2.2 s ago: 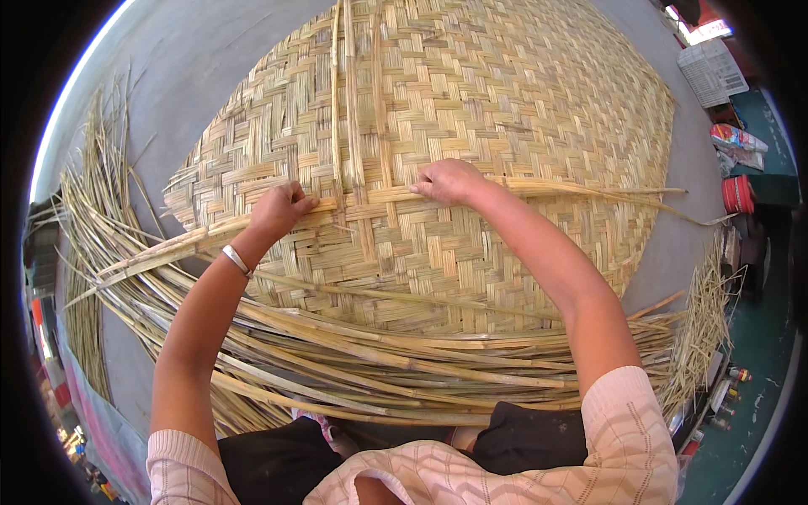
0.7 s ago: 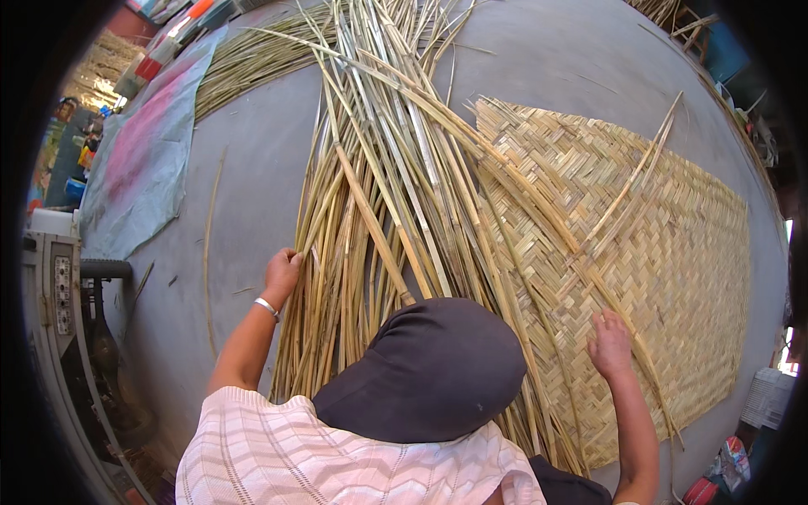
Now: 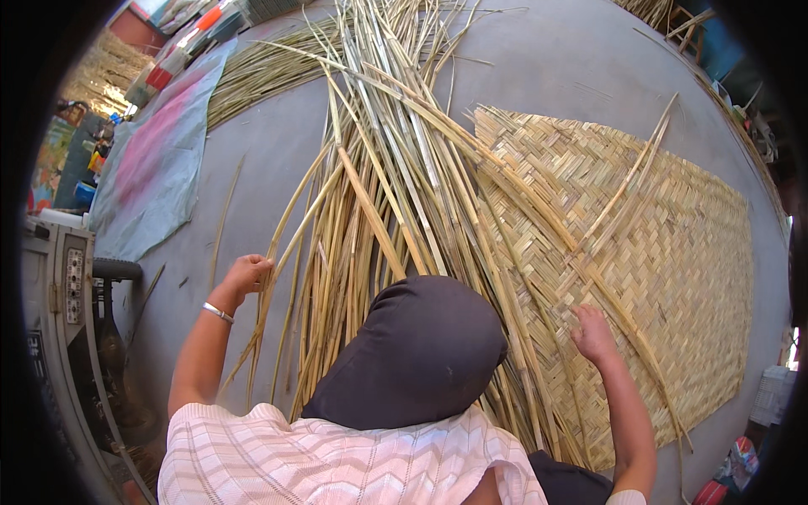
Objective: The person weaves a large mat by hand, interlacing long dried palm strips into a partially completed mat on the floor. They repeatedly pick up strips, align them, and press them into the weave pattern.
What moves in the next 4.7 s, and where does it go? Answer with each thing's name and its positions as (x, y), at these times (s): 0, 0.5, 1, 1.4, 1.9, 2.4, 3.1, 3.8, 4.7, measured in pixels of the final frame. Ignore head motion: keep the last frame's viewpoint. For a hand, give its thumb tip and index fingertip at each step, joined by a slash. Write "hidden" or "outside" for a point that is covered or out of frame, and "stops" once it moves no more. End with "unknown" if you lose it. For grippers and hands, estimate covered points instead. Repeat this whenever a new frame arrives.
wide yellow-green palm strip: (278, 240) (291, 301) (288, 302) (294, 290) (297, 270) (230, 188) (723, 289) (626, 307) (693, 113)
left hand: (272, 260)/(270, 268) (281, 291)/(280, 291) (282, 320)/(281, 326) (294, 320)/(287, 320) (287, 313)/(284, 312) (201, 229)/(186, 226) unknown
right hand: (574, 332)/(575, 309) (574, 344)/(576, 326) (570, 347)/(571, 330) (570, 349)/(571, 332) (569, 348)/(570, 334) (565, 327)/(566, 312) (722, 279)/(692, 251) (742, 441)/(746, 426) (697, 413)/(698, 402)

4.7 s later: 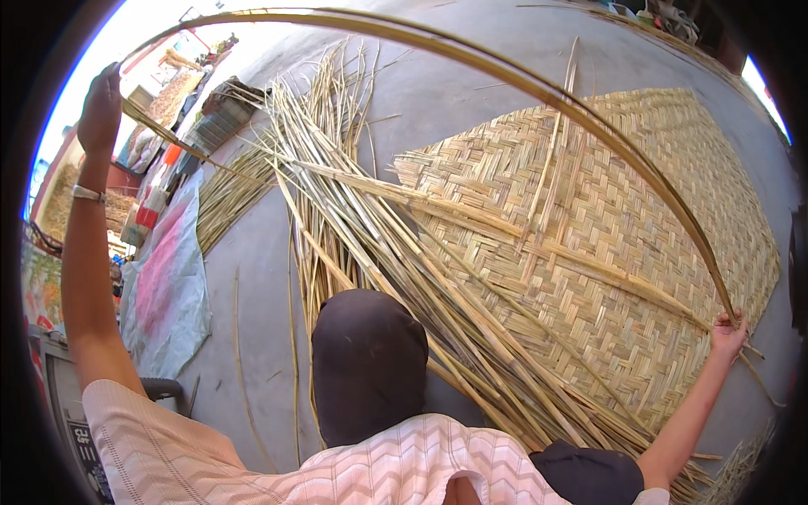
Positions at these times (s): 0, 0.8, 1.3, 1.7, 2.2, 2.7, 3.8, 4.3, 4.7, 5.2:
wide yellow-green palm strip: (467, 53) (737, 83) (599, 264) (632, 286) (597, 317) (590, 323) (591, 329) (597, 325) (592, 327) (598, 331)
right hand: (743, 318)/(738, 308) (724, 306)/(718, 294) (706, 281)/(690, 277) (695, 290)/(680, 289) (640, 316)/(631, 318) (625, 326)/(618, 330) (618, 330)/(613, 325) (618, 326)/(610, 318) (607, 325)/(599, 324) (598, 335)/(595, 324)

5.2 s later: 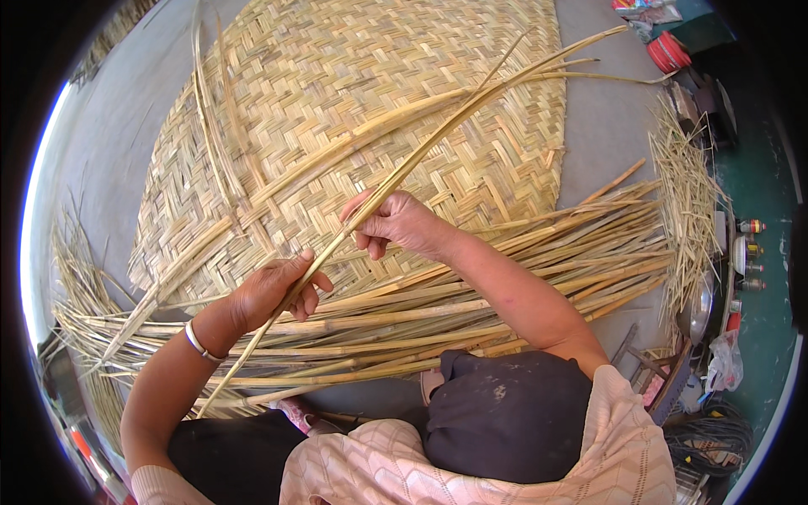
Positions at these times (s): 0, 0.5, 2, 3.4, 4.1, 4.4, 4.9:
wide yellow-green palm strip: (353, 223) (346, 227) (346, 211) (217, 156) (192, 167) (197, 155) (230, 116)
slender pale yellow palm strip: (206, 134) (206, 134) (206, 134) (206, 134) (194, 121) (177, 106) (192, 115)
tan-brown palm strip: (239, 128) (239, 128) (239, 128) (239, 128) (225, 99) (207, 92) (223, 101)
left hand: (308, 248)/(324, 288) (311, 251)/(308, 260) (238, 289)/(248, 299) (220, 191)/(223, 186) (205, 180)/(209, 174) (206, 171)/(213, 162) (203, 189)/(206, 196)
right hand: (356, 227)/(344, 221) (362, 208)/(349, 211) (502, 125)/(496, 125) (233, 112)/(252, 97) (242, 110)/(233, 128) (221, 123)/(213, 140) (264, 49)/(264, 50)

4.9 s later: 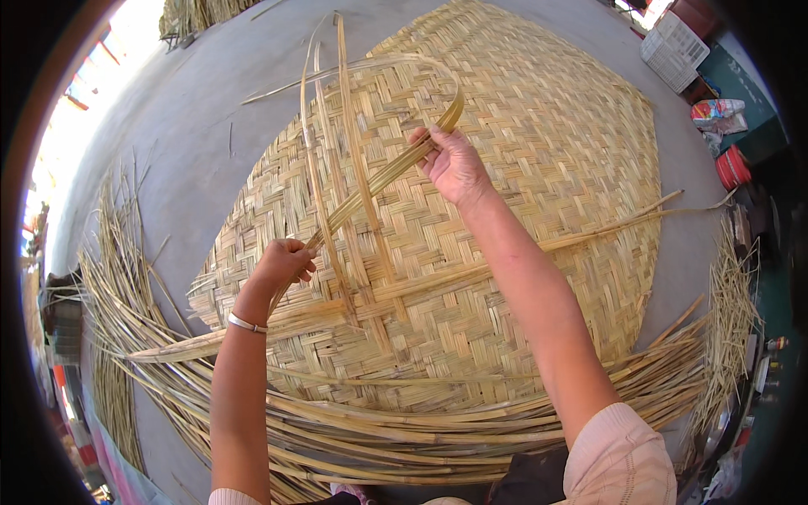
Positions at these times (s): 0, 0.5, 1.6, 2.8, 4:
wide yellow-green palm strip: (372, 187) (414, 204) (441, 217) (397, 234) (375, 278)
left hand: (313, 251)/(313, 259) (276, 273)/(270, 277) (293, 251)/(290, 259) (317, 252)/(313, 254) (327, 293)/(322, 288)
right hand: (435, 127)/(432, 126) (571, 140)/(568, 137) (551, 184)/(550, 184) (458, 200)/(462, 199) (408, 264)/(415, 263)

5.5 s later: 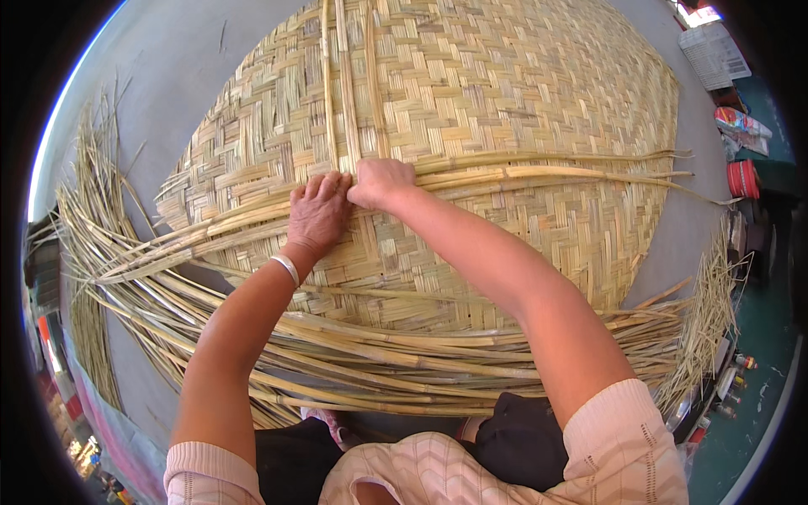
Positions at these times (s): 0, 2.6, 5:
wide yellow-green palm strip: (364, 182) (371, 157) (371, 157)
narrow greenish palm strip: (398, 295) (443, 161) hidden
left hand: (349, 202)/(347, 176) (263, 258)/(251, 255) unknown
right hand: (358, 189)/(363, 183) (673, 212)/(670, 204) unknown

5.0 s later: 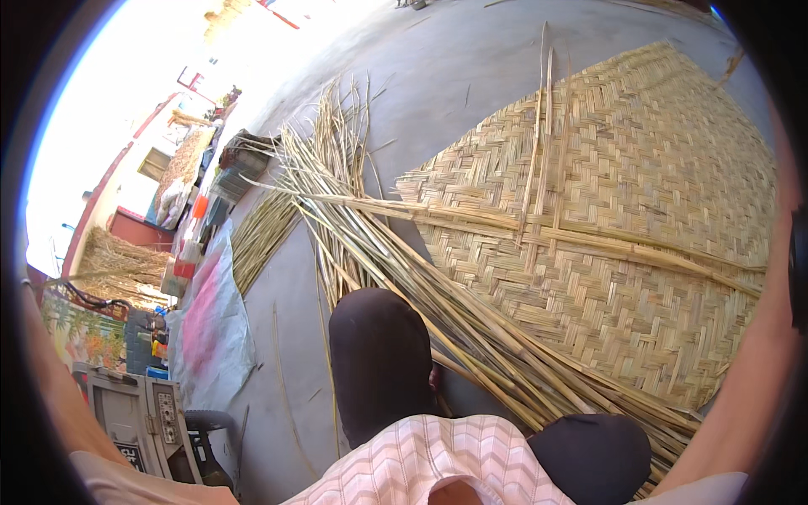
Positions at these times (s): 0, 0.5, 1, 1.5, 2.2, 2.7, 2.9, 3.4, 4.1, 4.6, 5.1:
narrow greenish palm strip: hidden (650, 65) (660, 196) (633, 204) (572, 189) (577, 198) (570, 201) (555, 206) (546, 210) (552, 214) (549, 218)
pale beige palm strip: (547, 141) (547, 141) (547, 141) (547, 141) (547, 141) (547, 141) (544, 117) (541, 126) (540, 145) stops

